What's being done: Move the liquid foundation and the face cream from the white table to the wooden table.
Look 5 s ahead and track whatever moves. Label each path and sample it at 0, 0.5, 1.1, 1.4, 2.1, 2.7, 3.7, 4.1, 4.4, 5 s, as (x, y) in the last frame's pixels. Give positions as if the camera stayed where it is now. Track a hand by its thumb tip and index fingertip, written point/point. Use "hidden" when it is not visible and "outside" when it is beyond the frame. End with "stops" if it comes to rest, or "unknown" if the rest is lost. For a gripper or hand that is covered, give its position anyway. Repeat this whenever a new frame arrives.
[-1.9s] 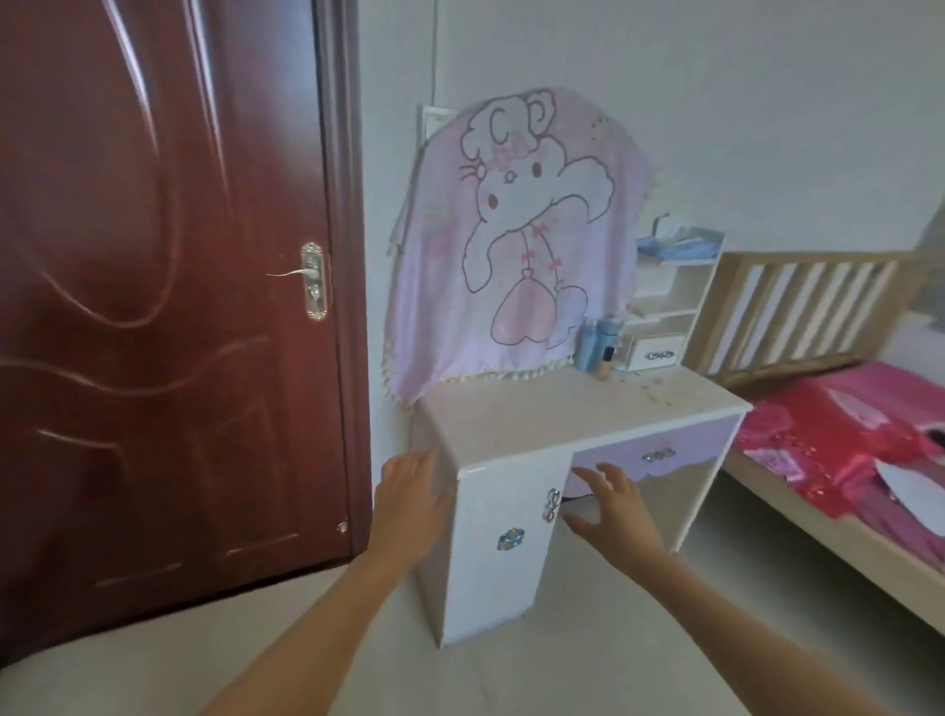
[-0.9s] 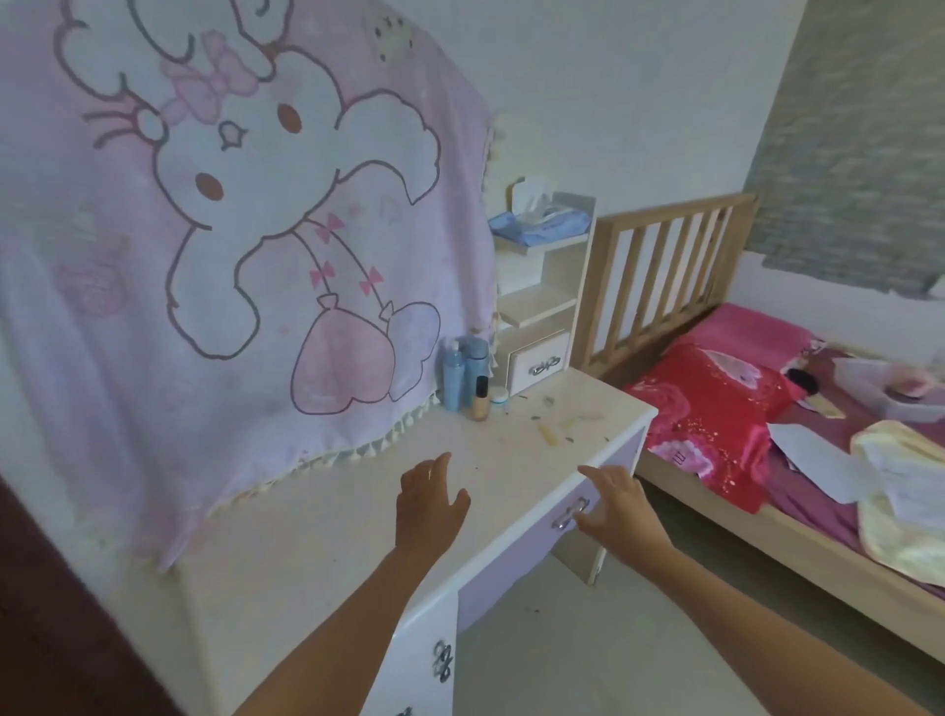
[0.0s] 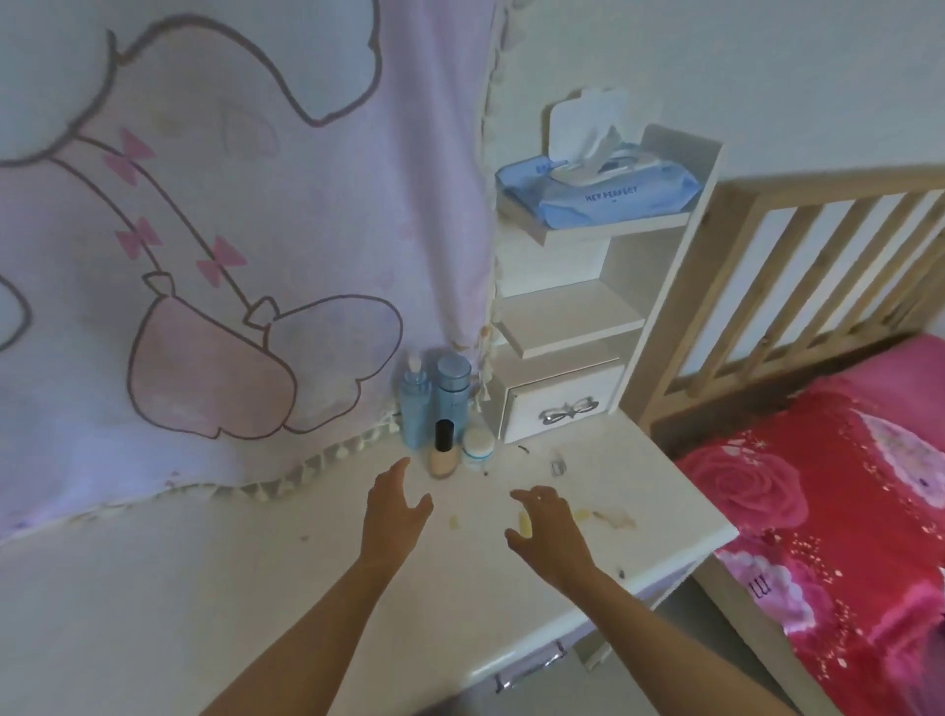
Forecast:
beige foundation bottle with black cap: (443, 452) (442, 444) (422, 449) (337, 523) hidden hidden hidden hidden hidden hidden
small white and blue cream jar: (477, 446) (476, 446) (462, 454) (387, 493) hidden hidden hidden hidden hidden hidden
left hand: (429, 497)/(406, 461) (450, 447)/(443, 448) (445, 445)/(420, 450) (354, 516)/(349, 512) unknown
right hand: (504, 523)/(509, 481) (472, 454)/(470, 418) (466, 462)/(443, 434) (399, 500)/(359, 477) unknown

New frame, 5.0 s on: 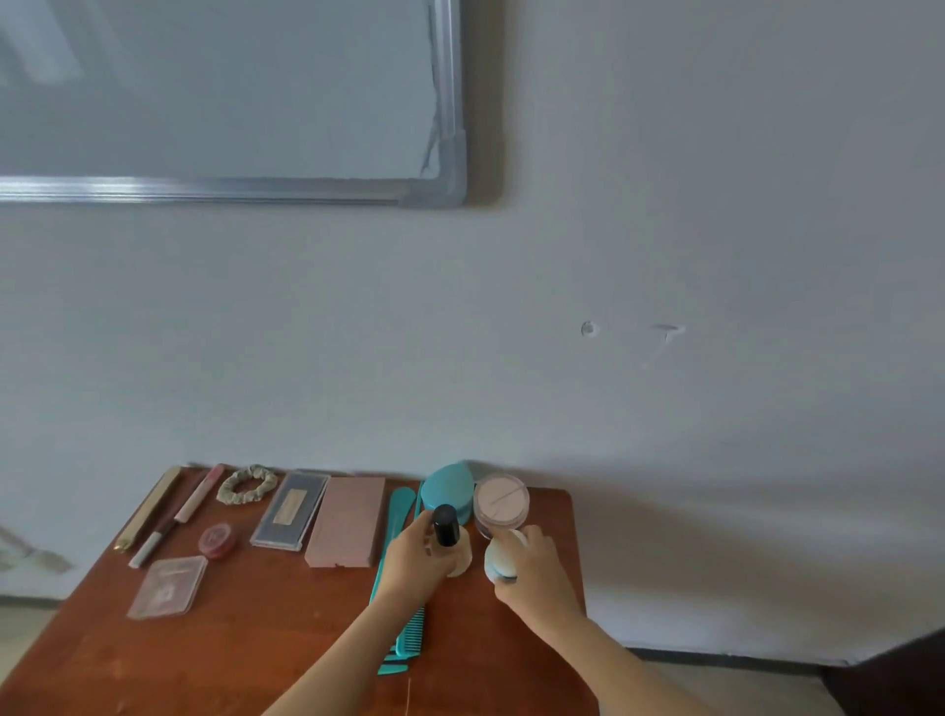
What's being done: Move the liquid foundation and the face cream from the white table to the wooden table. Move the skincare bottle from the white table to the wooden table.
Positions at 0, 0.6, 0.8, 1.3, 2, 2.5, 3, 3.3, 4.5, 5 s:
left hand: (461, 546)/(455, 523) (431, 580)/(422, 534) (394, 622)/(405, 580) outside unknown
right hand: (496, 572)/(484, 514) (531, 614)/(542, 547) outside/(560, 632) unknown

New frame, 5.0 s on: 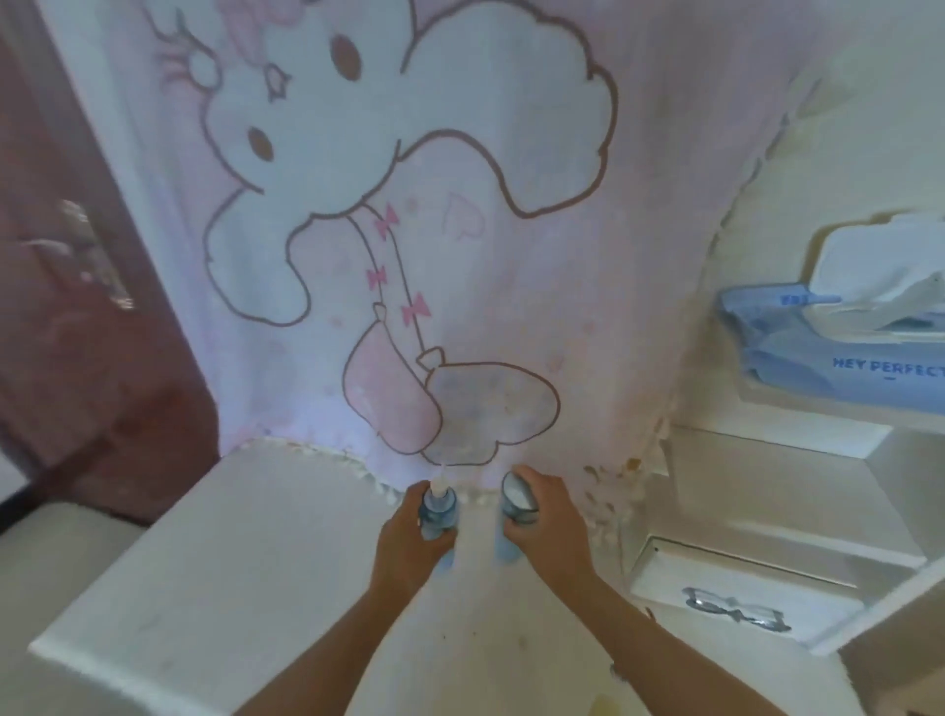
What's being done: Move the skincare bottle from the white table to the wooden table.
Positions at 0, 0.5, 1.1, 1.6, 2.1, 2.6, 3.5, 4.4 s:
blue pump bottle: (439, 518) outside hidden hidden hidden hidden outside outside
blue bottle with round cap: (514, 515) (53, 704) hidden hidden outside outside outside outside
left hand: (453, 532)/(444, 497) outside unknown
right hand: (504, 522)/(513, 474) outside unknown

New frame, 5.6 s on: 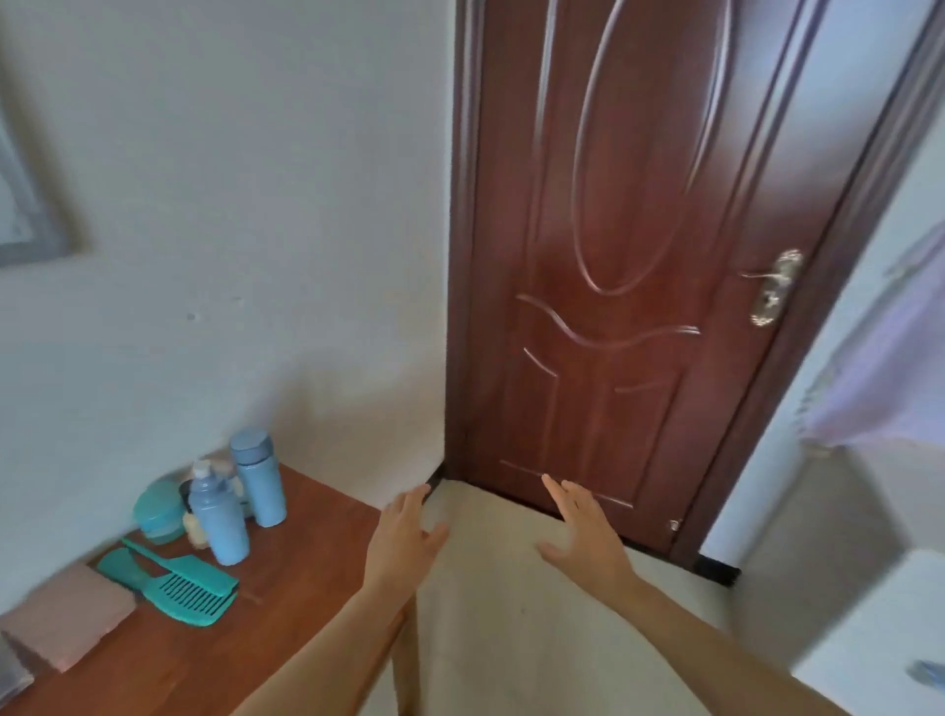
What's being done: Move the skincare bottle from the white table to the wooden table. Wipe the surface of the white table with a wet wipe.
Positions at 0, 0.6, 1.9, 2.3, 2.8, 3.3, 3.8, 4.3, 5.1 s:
left hand: (441, 510)/(425, 474) outside/(942, 591) outside outside outside outside outside outside outside
right hand: (531, 534)/(546, 463) outside outside outside outside outside outside outside outside

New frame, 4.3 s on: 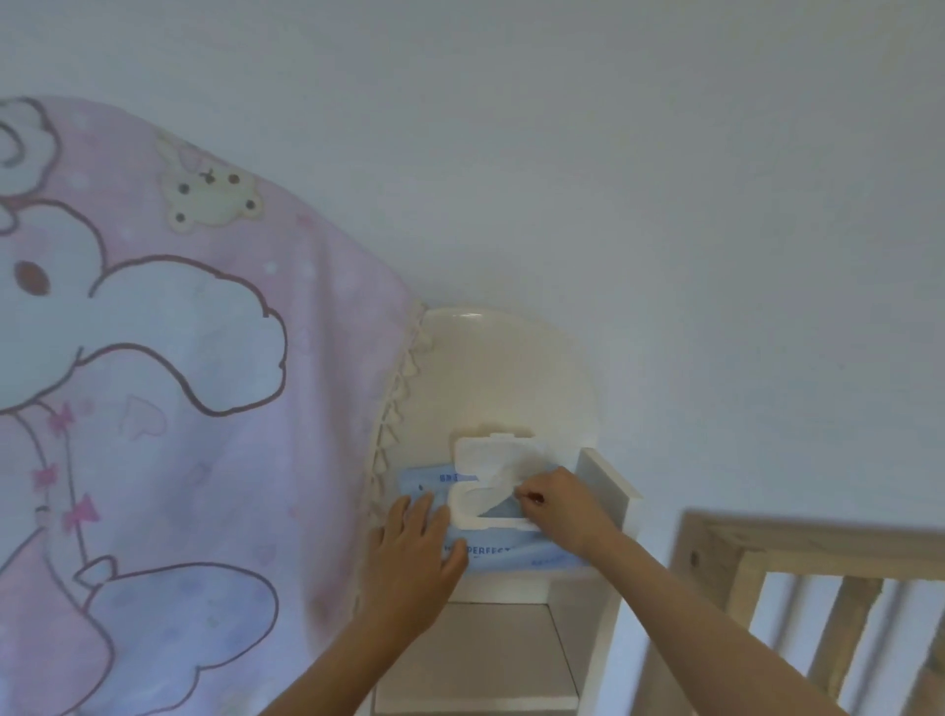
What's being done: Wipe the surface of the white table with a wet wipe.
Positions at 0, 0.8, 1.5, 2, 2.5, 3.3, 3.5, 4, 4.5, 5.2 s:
white wet wipe: (502, 493) (489, 495) (511, 464) (543, 409) (629, 484) outside outside outside outside outside
left hand: (459, 543)/(445, 529) (453, 552)/(442, 544) (458, 549)/(448, 491) (464, 548)/(447, 499) (601, 444)/(575, 438) (494, 672)/(477, 669) outside outside outside outside
right hand: (522, 491)/(537, 521) (499, 492)/(516, 505) (532, 430)/(538, 441) (583, 307)/(579, 322) (591, 318)/(588, 332) outside/(552, 657) outside outside outside outside

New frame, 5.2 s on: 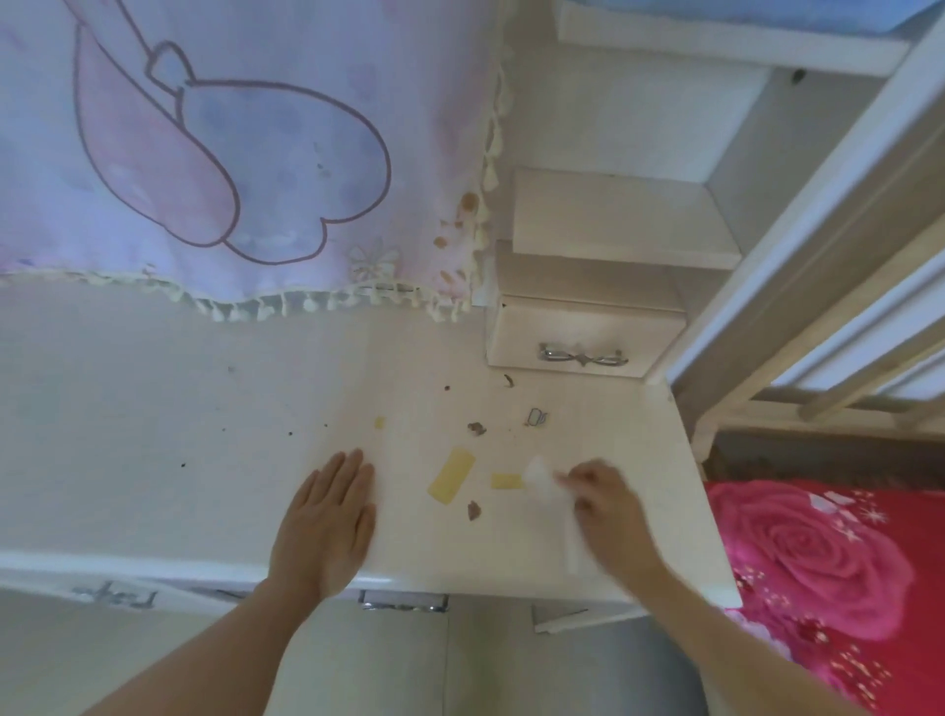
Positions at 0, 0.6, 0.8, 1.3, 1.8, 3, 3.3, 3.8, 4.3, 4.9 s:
white wet wipe: (555, 502) (488, 506) (447, 620) (508, 380) (454, 615) (461, 515) (522, 423) (411, 459) (433, 433) (271, 619)
large yellow paper scrap: (452, 475) (452, 475) (452, 475) (452, 475) (475, 682) hidden hidden hidden hidden hidden
small yellow paper strip: (508, 480) (497, 530) (432, 662) hidden hidden hidden hidden hidden hidden hidden
left hand: (367, 486)/(352, 480) (368, 484)/(351, 476) (368, 484)/(352, 477) (368, 485)/(355, 478) (371, 487)/(352, 478) (373, 504)/(364, 495) (215, 494)/(223, 459) (216, 496)/(235, 453) (215, 495)/(237, 447) (215, 496)/(234, 440)
right hand: (585, 510)/(556, 491) (518, 521)/(496, 513) (479, 606)/(450, 608) (524, 391)/(510, 372) (481, 568)/(471, 560) (494, 536)/(479, 503) (532, 453)/(521, 417) (447, 467)/(399, 452) (462, 447)/(426, 410) (251, 528)/(254, 532)

